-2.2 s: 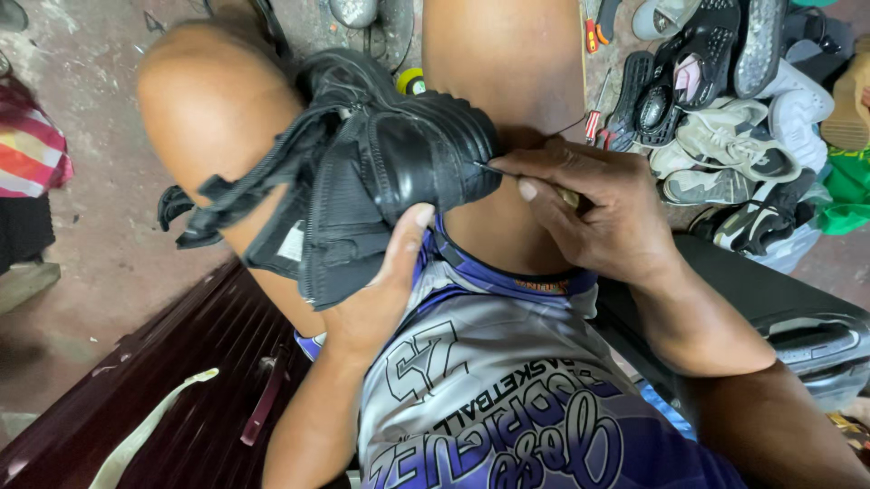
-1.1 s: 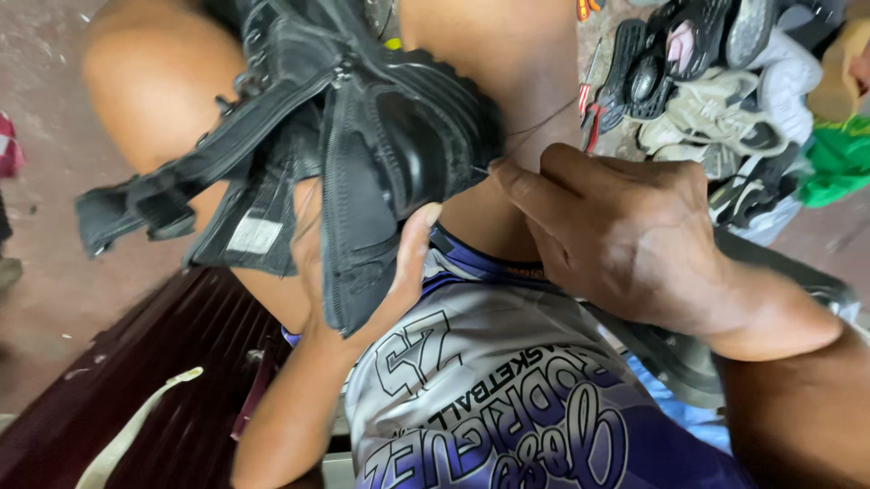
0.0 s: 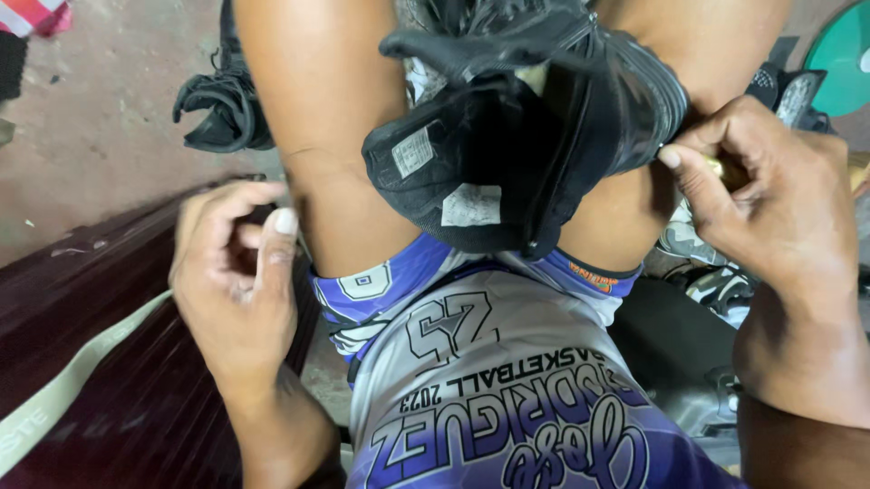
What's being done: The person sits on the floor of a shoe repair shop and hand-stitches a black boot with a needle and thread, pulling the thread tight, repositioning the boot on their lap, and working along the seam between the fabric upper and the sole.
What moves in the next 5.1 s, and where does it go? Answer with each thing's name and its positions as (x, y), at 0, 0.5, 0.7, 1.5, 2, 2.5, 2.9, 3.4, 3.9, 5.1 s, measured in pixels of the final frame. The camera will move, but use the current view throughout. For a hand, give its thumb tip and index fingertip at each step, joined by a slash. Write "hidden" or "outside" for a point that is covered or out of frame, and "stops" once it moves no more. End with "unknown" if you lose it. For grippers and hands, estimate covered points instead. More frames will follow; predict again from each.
black zippered boot: (530, 115) (548, 99) (541, 90) (493, 60) (487, 61) (477, 77) (473, 97) (467, 184) (456, 179) (598, 125)
wooden-handled stitching awl: (710, 166) (726, 157) (716, 152) hidden hidden hidden hidden hidden hidden (767, 193)
black thread: (310, 153) hidden hidden hidden hidden hidden hidden (629, 76) (618, 79) (613, 131)
left hand: (275, 208)/(254, 189) (490, 174)/(518, 134) (483, 179)/(492, 154) (534, 77)/(553, 41) (567, 61)/(593, 37) (576, 55)/(605, 43) outside/(612, 8) (413, 198)/(413, 137) (657, 255)/(646, 226) (704, 159)/(712, 143)
right hand: (674, 151)/(693, 157) (688, 144)/(706, 152) (678, 135)/(694, 139) (604, 110)/(600, 97) (598, 117)/(592, 106) (619, 124)/(606, 97) (592, 115)/(585, 85) (583, 124)/(584, 90) (579, 158)/(588, 122) (676, 238)/(719, 176)

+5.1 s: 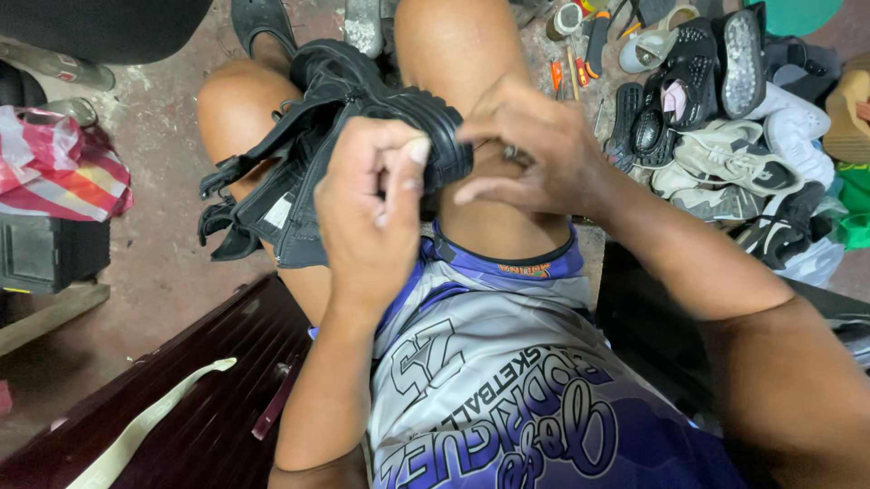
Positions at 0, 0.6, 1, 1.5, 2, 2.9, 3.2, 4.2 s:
black zippered boot: (319, 156) (335, 157) (319, 159) (342, 138) (342, 158) (344, 171) (334, 175) (354, 177)
wooden-handled stitching awl: (508, 152) (475, 167) (481, 169) (489, 171) (496, 164) (484, 164) (471, 165) (478, 169)
black thread: (442, 147) (445, 166) (456, 185) (477, 167) (477, 171) (446, 171) hidden hidden
left hand: (418, 149)/(413, 138) (475, 201)/(418, 80) (477, 204)/(388, 78) (411, 210)/(388, 151) (363, 210)/(360, 181) (168, 235)/(200, 269) (330, 228)/(323, 190) (365, 192)/(347, 181)
right hand: (466, 207)/(468, 153) (460, 183)/(466, 164) unknown

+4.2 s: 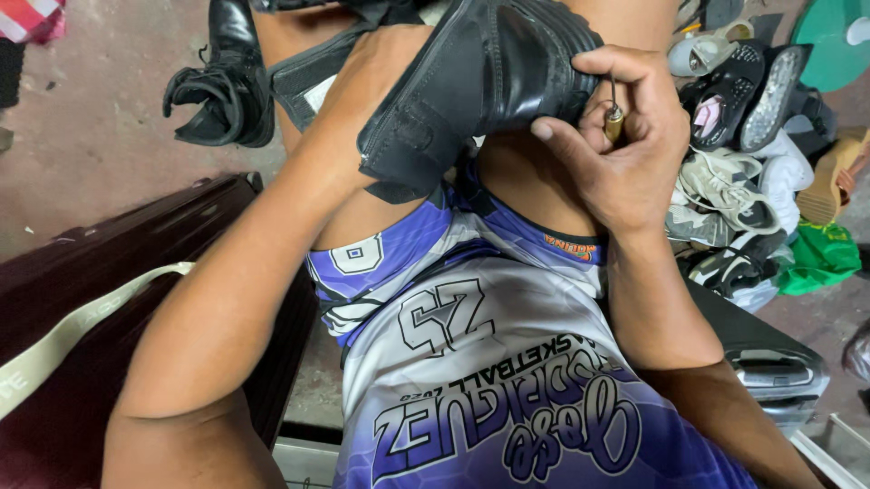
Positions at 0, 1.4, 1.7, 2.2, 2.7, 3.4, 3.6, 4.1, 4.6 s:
black zippered boot: (455, 82) (470, 63) (484, 61) (474, 74) (451, 31) (465, 38) (465, 43) (508, 25) (493, 26)
wooden-handled stitching awl: (614, 120) (687, 160) (662, 127) (623, 47) outside outside (765, 32) (644, 113) (626, 98)
black thread: hidden (618, 106) (609, 122) (474, 126) (307, 131) (657, 43) (645, 71) stops
left hand: (467, 105)/(444, 85) (482, 88)/(488, 29) (501, 93)/(506, 26) (497, 86)/(491, 63) (493, 67)/(486, 52) (439, 75)/(451, 61) (387, 30)/(421, 32) (531, 126)/(526, 58) (529, 133)/(514, 78)
right hand: (532, 123)/(586, 74) (620, 189)/(682, 42) (595, 140)/(642, 94) (694, 83)/(671, 110) outside outside (802, 2)/(746, 20) (635, 120)/(634, 82) (658, 129)/(629, 85)

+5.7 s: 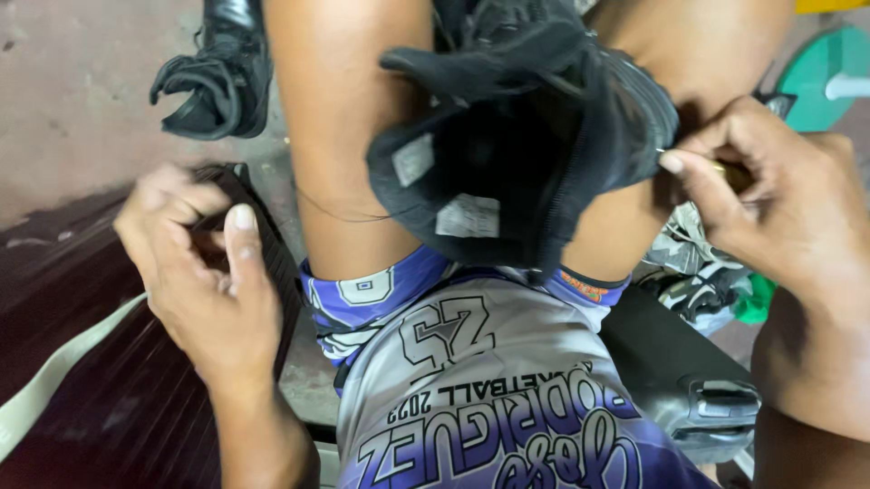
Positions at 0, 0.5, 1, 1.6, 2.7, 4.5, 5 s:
black zippered boot: (523, 129) (508, 127) (517, 126) (480, 122) (530, 125) (575, 115) (569, 104)
wooden-handled stitching awl: (718, 168) (707, 173) (676, 188) (639, 177) (814, 174) hidden (654, 203)
black thread: (333, 213) (341, 210) (505, 178) (669, 146) (636, 153) (670, 141) (603, 201)
left hand: (235, 212)/(232, 218) (335, 267)/(321, 269) (514, 181)/(512, 122) (512, 161)/(514, 143) (550, 173)/(562, 120) (650, 225)/(708, 66) (699, 210)/(803, 92)
right hand: (671, 156)/(688, 158) (659, 164)/(676, 166) (647, 177)/(661, 178) (646, 198)/(671, 193) (736, 177)/(809, 185) unknown

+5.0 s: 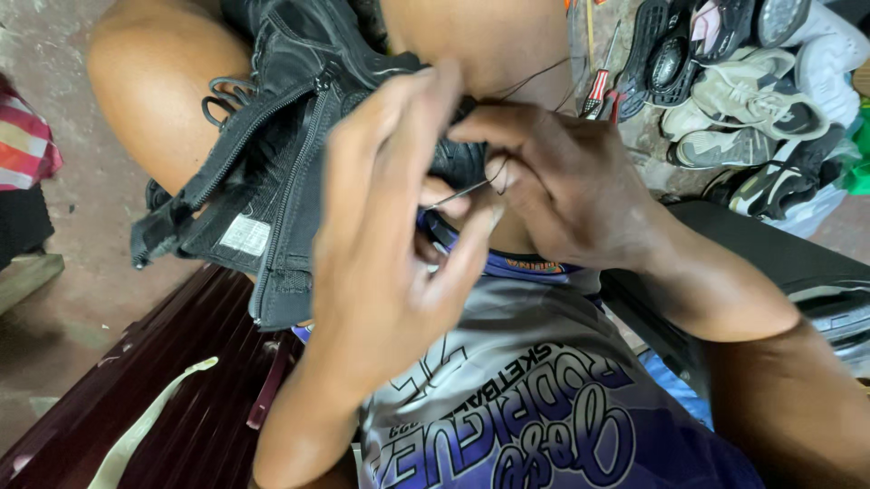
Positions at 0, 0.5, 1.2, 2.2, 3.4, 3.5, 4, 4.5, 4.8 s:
black zippered boot: (292, 156) (318, 158) (320, 170) (326, 180) (353, 173) (351, 171) (351, 173) (351, 176) (337, 179)
wooden-handled stitching awl: (506, 177) (508, 159) (510, 150) (519, 192) (542, 185) (553, 185) (549, 166) (586, 172) (431, 155)
black thread: (489, 179) (486, 199) hidden (522, 140) (537, 69) (536, 82) (532, 56) (538, 175) (497, 54)
left hand: (476, 202)/(430, 75) (332, 243)/(298, 170) (368, 203)/(361, 157) (179, 280)/(173, 314) (374, 191)/(366, 146) (375, 199)/(362, 149) (388, 205)/(391, 150) (384, 222)/(387, 162) (393, 202)/(391, 199)
right hand: (503, 172)/(486, 132) (458, 214)/(464, 125) (438, 205)/(459, 121) (436, 235)/(475, 161) (493, 239)/(505, 109) (513, 216)/(526, 143) (516, 186)/(524, 167) (543, 181)/(556, 194) (404, 172)/(446, 168)

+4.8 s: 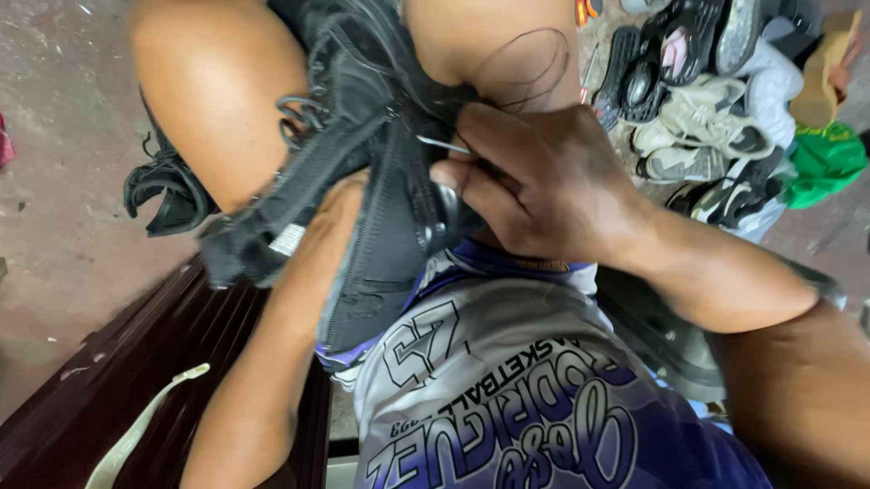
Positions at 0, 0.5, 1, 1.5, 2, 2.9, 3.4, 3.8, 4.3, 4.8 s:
black zippered boot: (367, 177) (355, 160) (384, 145) (379, 161) (374, 165) (370, 185) (369, 179) (367, 178) (353, 173) (396, 162)
wooden-handled stitching awl: (476, 155) (504, 132) (713, 39) (534, 212) (518, 213) (526, 243) (526, 238) (526, 238) (506, 223) (561, 161)
black thread: (527, 65) (516, 42) (544, 137) (537, 146) (537, 146) (529, 163) (520, 156) (469, 180) (384, 220) (264, 277)
left hand: (425, 199)/(415, 198) (411, 182)/(404, 134) (428, 240)/(427, 166) (433, 240)/(425, 172) (446, 237)/(439, 190) (428, 227)/(431, 193) (416, 229)/(425, 187) (418, 228)/(427, 190) (359, 236)/(362, 228) (105, 303)/(123, 302)
right hand: (450, 170)/(492, 167) (450, 138)/(473, 134) (746, 6)/(689, 47) (536, 215)/(517, 194) (548, 229)/(517, 205) (508, 275)/(519, 201) (663, 188)/(655, 184) unknown

